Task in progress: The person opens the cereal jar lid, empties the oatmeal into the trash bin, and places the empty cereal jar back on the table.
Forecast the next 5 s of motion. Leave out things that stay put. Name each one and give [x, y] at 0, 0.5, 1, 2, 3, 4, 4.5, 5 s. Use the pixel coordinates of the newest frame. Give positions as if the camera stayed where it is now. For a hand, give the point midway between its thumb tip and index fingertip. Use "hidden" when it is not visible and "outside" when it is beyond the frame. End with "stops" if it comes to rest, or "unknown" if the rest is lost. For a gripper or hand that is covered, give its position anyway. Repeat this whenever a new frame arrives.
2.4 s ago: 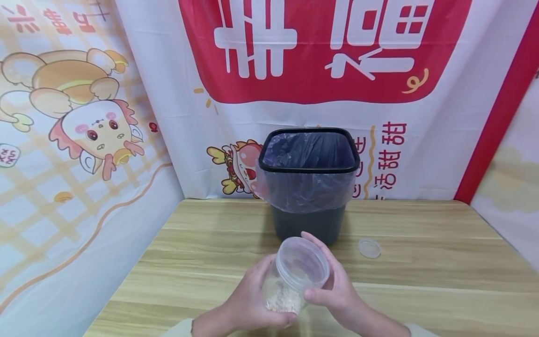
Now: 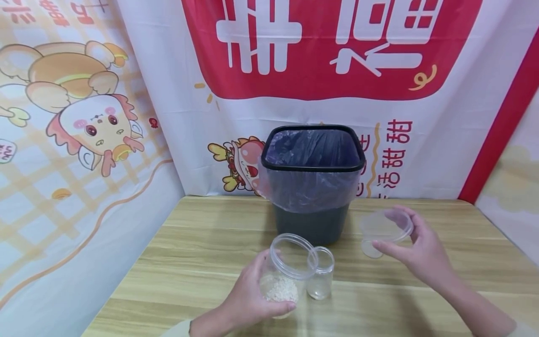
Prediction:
large clear plastic cereal jar: [286, 275] [285, 275] [285, 277] [284, 283] [283, 293] stops
large clear plastic jar lid: [387, 226] [394, 234] [400, 252] [404, 271] [402, 273] stops
left hand: [284, 276] [283, 277] [283, 278] [281, 286] [279, 299] [275, 301] [275, 292] [277, 286]
right hand: [379, 223] [383, 233] [393, 254] [395, 271] [391, 277] [391, 278] [391, 268] [378, 269]

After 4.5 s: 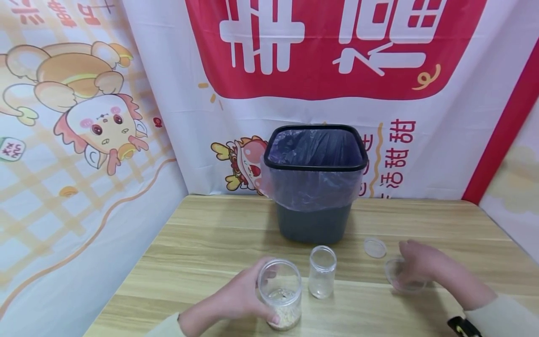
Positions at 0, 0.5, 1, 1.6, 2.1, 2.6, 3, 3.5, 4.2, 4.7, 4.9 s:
large clear plastic cereal jar: [280, 294] [281, 293] [282, 294] [292, 301] [303, 305] [309, 309] [309, 310] [310, 309] [323, 306] [340, 293] [347, 281]
left hand: [277, 290] [279, 284] [281, 285] [285, 290] [289, 298] [295, 304] [296, 307] [296, 301] [278, 220] [277, 175] [279, 165]
right hand: [393, 268] [381, 269] [368, 282] [358, 294] [331, 313] [312, 311] [304, 312] [304, 311] [318, 311] [334, 299] [340, 289]

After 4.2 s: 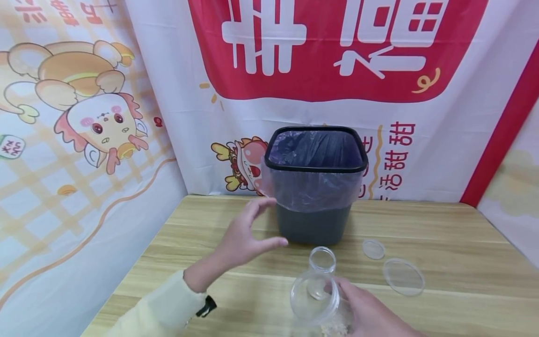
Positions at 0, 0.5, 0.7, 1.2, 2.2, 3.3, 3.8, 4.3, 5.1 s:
large clear plastic cereal jar: [323, 307] [340, 294] [346, 282] [359, 260] [385, 162] [352, 125] [348, 128] [339, 132] [333, 131]
left hand: [278, 221] [278, 176] [280, 166] [283, 153] stops
right hand: [318, 311] [333, 299] [339, 289] [350, 269] [376, 164] [353, 125] [350, 128] [344, 130] [333, 127]

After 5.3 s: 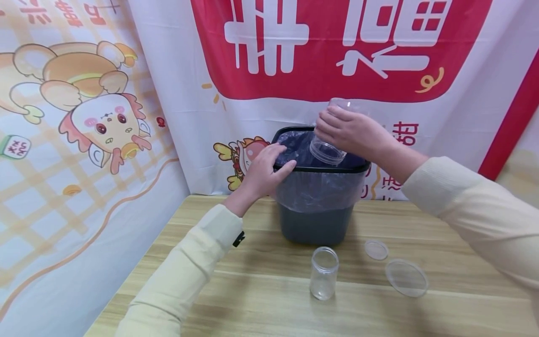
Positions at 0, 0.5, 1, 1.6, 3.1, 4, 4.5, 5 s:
large clear plastic cereal jar: [335, 132] [332, 140] [331, 123] [329, 134] [330, 136] [334, 124] [350, 121] [369, 119]
right hand: [333, 128] [327, 137] [326, 124] [326, 131] [327, 133] [335, 122] [350, 118] [369, 117]

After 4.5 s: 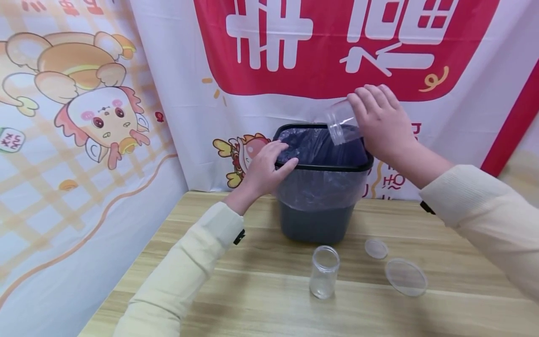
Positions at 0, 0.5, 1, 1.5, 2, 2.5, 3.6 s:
large clear plastic cereal jar: [354, 119] [373, 117] [402, 130] [405, 170] [400, 199] [392, 215] [393, 219]
right hand: [354, 116] [373, 116] [394, 133] [397, 170] [388, 197] [381, 208] [385, 218]

